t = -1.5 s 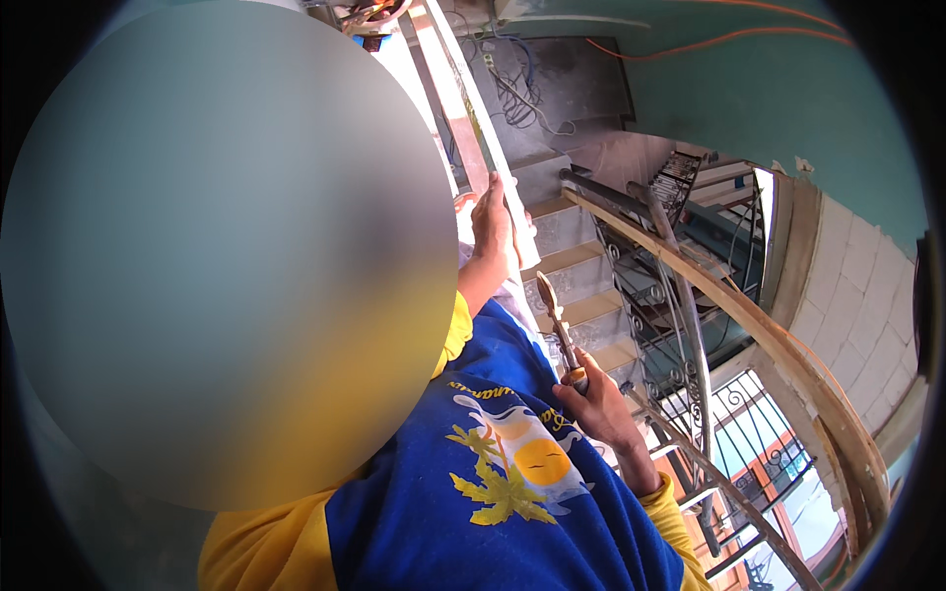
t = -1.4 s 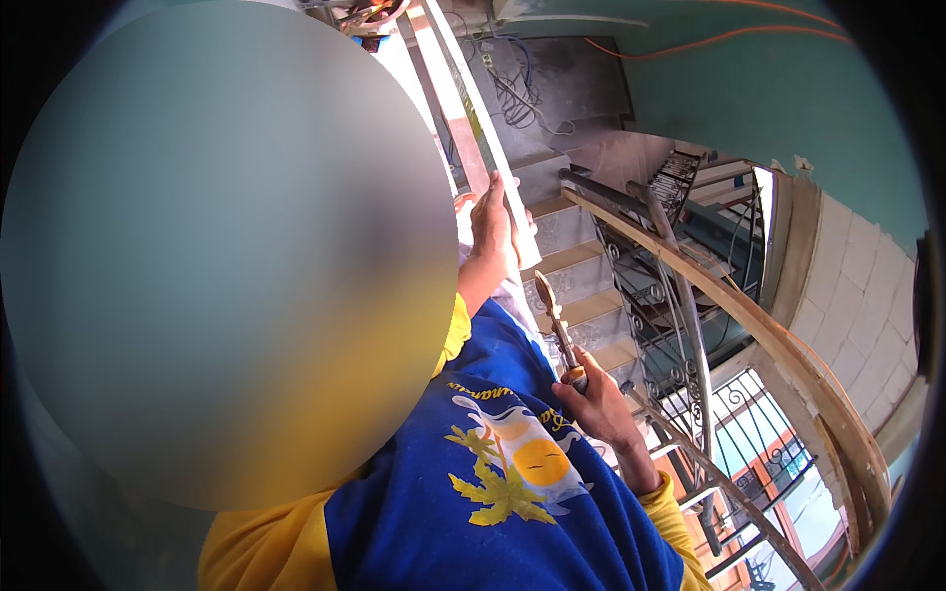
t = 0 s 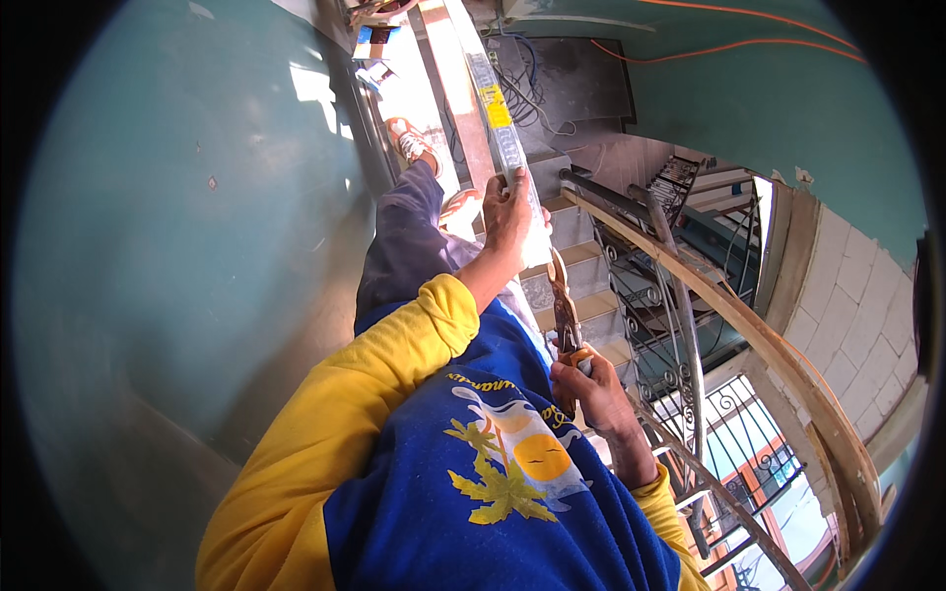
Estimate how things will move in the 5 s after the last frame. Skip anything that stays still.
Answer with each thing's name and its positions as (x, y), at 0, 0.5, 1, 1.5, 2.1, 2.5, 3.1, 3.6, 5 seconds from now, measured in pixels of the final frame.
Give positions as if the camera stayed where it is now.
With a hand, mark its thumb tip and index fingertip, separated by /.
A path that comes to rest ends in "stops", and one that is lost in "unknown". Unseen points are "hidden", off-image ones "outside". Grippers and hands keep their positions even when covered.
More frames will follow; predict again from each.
left hand: (523, 167)/(522, 178) (523, 169)/(520, 183) (501, 168)/(523, 177) (513, 165)/(530, 179) (521, 168)/(531, 182) (523, 168)/(533, 184) (523, 172)/(532, 190) (520, 171)/(528, 183) (534, 178)/(517, 186)
right hand: (555, 367)/(561, 368) (552, 366)/(556, 362) (552, 378)/(560, 362) (548, 377)/(565, 352) (546, 366)/(560, 349) (546, 365)/(562, 347) (543, 361)/(550, 364) stops

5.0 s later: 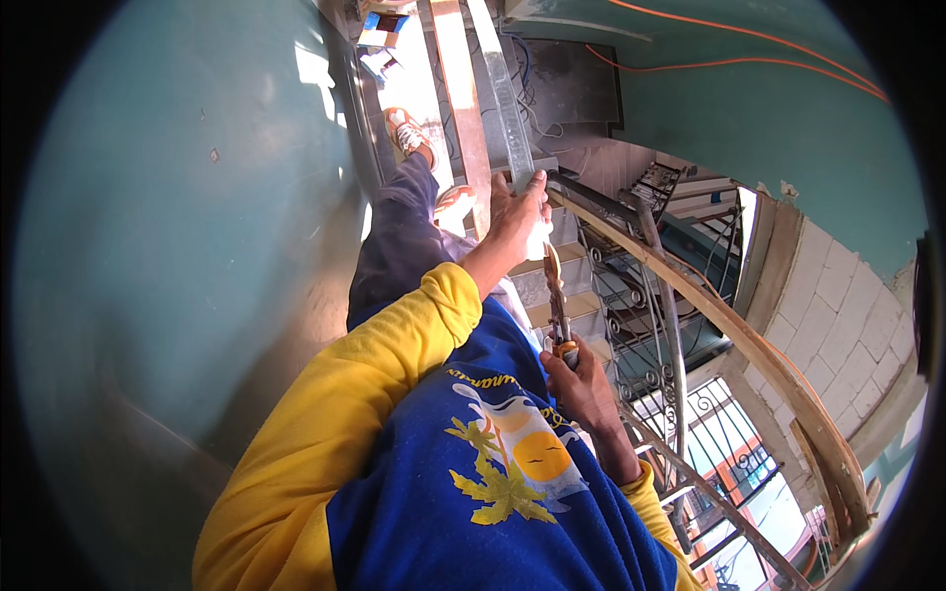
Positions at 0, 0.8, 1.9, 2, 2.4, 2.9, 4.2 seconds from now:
long galvanized metal channel: (500, 81) (489, 74) (485, 63) (490, 61) (499, 61) (489, 59) (437, 42)
orange-handled tin snips: (559, 316) (584, 322) (583, 285) (584, 287) (595, 284) (591, 280) (543, 249)
left hand: (544, 175)/(526, 182) (517, 152)/(512, 164) (501, 137)/(506, 152) (506, 136)/(511, 150) (526, 139)/(525, 153) (515, 136)/(516, 152) (454, 132)/(461, 147)
right hand: (546, 356)/(553, 353) (575, 370)/(607, 320) (587, 324)/(610, 268) (584, 325)/(613, 272) (591, 331)/(622, 276) (591, 318)/(614, 262) (566, 291)/(542, 233)

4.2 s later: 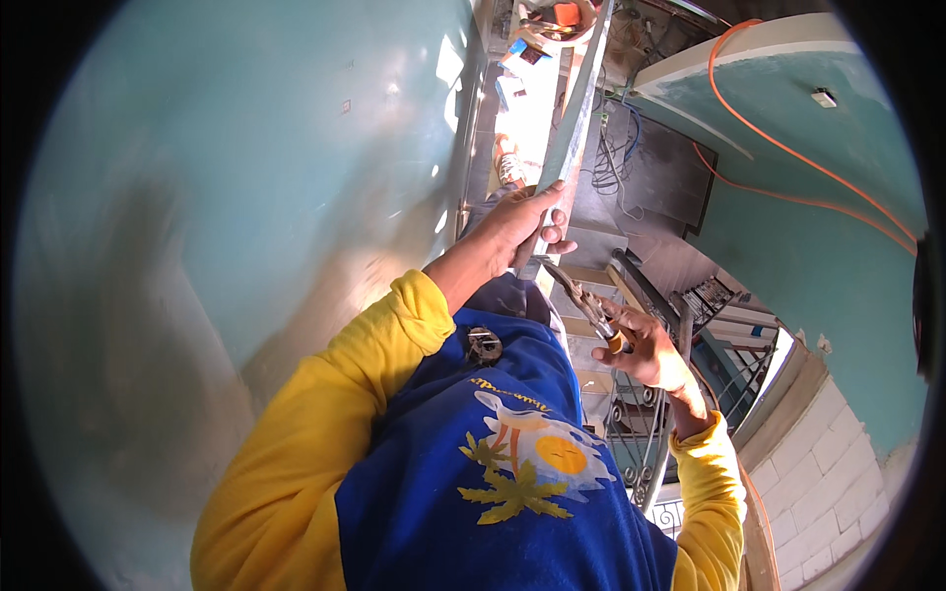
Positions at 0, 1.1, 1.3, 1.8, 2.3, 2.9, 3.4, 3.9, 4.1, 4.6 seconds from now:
long galvanized metal channel: (579, 103) (594, 116) (599, 117) (604, 120) (592, 117) (576, 100) (560, 91) (586, 60) (597, 56) (611, 51)
orange-handled tin snips: (593, 315) (627, 342) (628, 341) (632, 343) (608, 324) (592, 337) (537, 317) (539, 311) (543, 307) (554, 301)
left hand: (563, 185)/(563, 201) (587, 219)/(576, 184) (597, 219)/(575, 180) (604, 221)/(581, 181) (584, 218)/(564, 178) (547, 167)/(561, 167) (504, 175)/(533, 158) (515, 166)/(559, 151) (524, 164)/(565, 152) (539, 172)/(579, 138)
right hand: (596, 358)/(597, 301) (637, 389)/(658, 331) (644, 390)/(658, 331) (642, 391)/(658, 334) (616, 382)/(628, 321) (583, 398)/(589, 345) (553, 377)/(541, 350) (561, 378)/(544, 343) (564, 373)/(546, 331) (569, 367)/(559, 317)

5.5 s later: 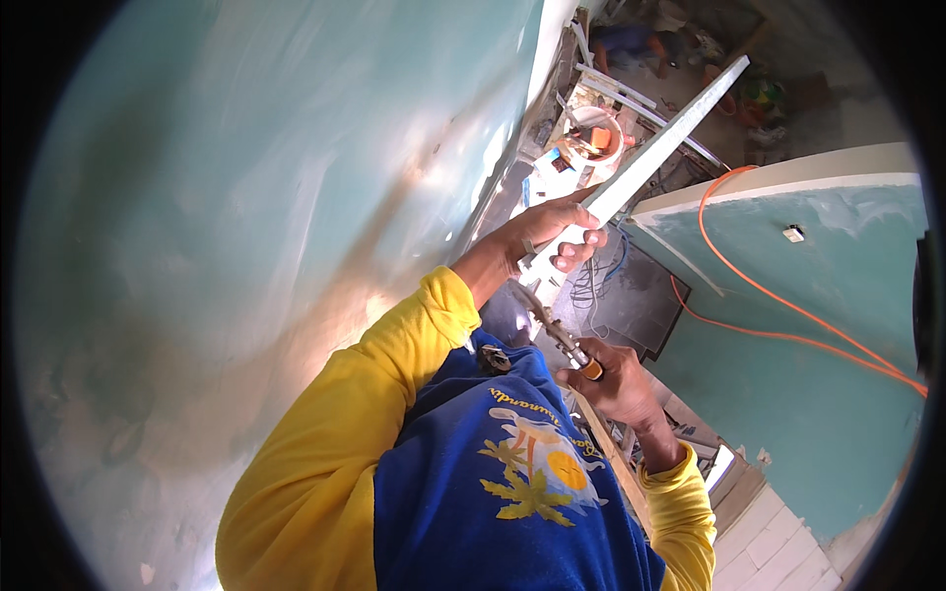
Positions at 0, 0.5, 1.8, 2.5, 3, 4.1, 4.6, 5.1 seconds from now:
long galvanized metal channel: (650, 157) (660, 156) (659, 148) (652, 147) (647, 135) (642, 154) (624, 165) (625, 171)
orange-handled tin snips: (562, 337) (573, 344) (572, 328) (572, 322) (597, 352) (625, 393) (602, 352) (600, 335)
left hand: (596, 224)/(618, 208) (606, 216)/(627, 210) (608, 215)/(629, 212) (607, 217)/(628, 205) (611, 212)/(623, 206) (619, 222)/(624, 219) stops
right hand: (564, 379)/(575, 353) (561, 394)/(569, 357) (562, 377)/(568, 354) (565, 371)/(571, 347) (560, 386)/(581, 360) (592, 379)/(623, 362) (599, 370)/(623, 348) (604, 374)/(626, 350)

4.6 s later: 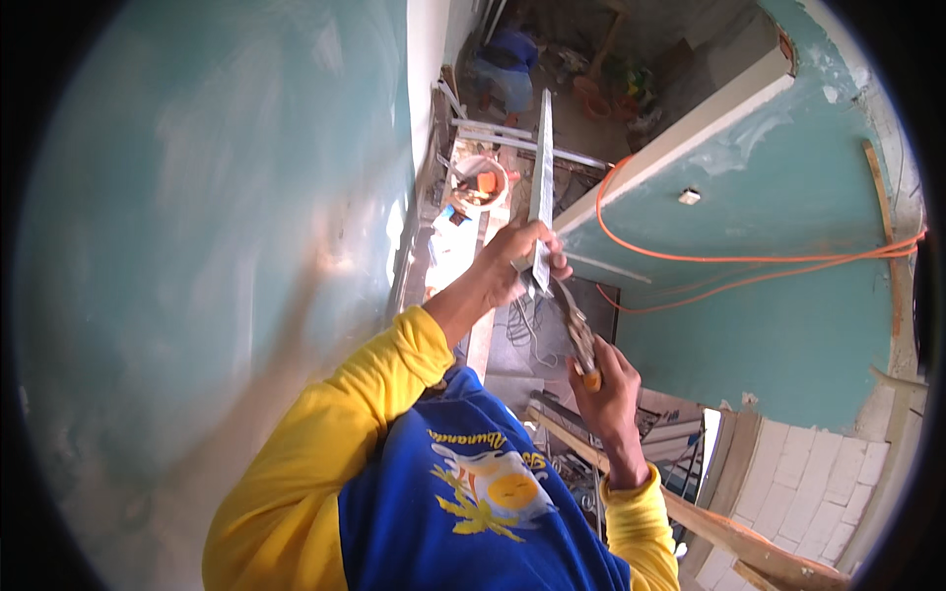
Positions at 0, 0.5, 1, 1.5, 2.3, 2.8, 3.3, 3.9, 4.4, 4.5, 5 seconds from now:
long galvanized metal channel: (544, 174) (547, 179) (544, 173) (537, 179) (540, 189) (582, 194) (668, 225) (635, 306) (630, 314) (629, 321) (629, 325)
orange-handled tin snips: (581, 340) (572, 328) (648, 329) (593, 320) (612, 317) (695, 286) (810, 247) (786, 335) (749, 283) (792, 315) (789, 302)
left hand: (552, 227)/(552, 222) (557, 225)/(557, 225) (552, 229)/(553, 233) (557, 216)/(555, 224) (573, 224)/(567, 229) (623, 209)/(624, 218) (670, 244)/(646, 210) (692, 274)/(682, 260) (696, 291)/(687, 268) (694, 292)/(685, 270) (694, 300)/(683, 283)
right hand: (585, 358)/(597, 328) (590, 360)/(601, 329) (599, 351)/(619, 320) (601, 356)/(613, 320) (621, 362)/(631, 322) (629, 297)/(672, 270) (726, 228)/(760, 210) (749, 313)/(771, 316) (745, 329)/(774, 313) (767, 332)/(798, 321) (812, 341)/(835, 312)

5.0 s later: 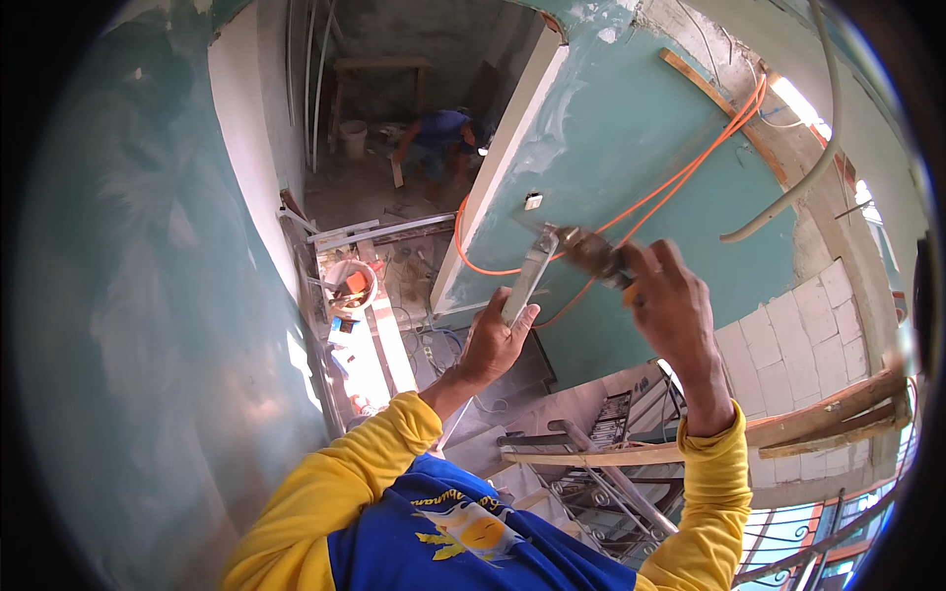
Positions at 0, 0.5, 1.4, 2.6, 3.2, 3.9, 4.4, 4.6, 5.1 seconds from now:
long galvanized metal channel: (488, 359) (485, 354) (481, 361) (408, 278) (410, 271) (371, 190) (396, 170) stops
orange-handled tin snips: (602, 262) (654, 185) (596, 248) (495, 451) (426, 250) (473, 302) (452, 376) (453, 372) (457, 364)
left hand: (529, 309)/(517, 300) (531, 305)/(517, 300) (531, 317)/(516, 309) (356, 136)/(379, 153) (467, 411)/(469, 415) (393, 239)/(389, 251) (411, 182)/(412, 197) (414, 180)/(417, 196) (421, 184)/(423, 199)
right hand: (647, 274)/(652, 238) (670, 241)/(667, 192) (636, 274)/(618, 229) (486, 479)/(492, 466) (414, 281)/(423, 272) (456, 320)/(455, 307) (444, 411)/(443, 401) (445, 410)/(445, 400) (450, 401)/(449, 394)

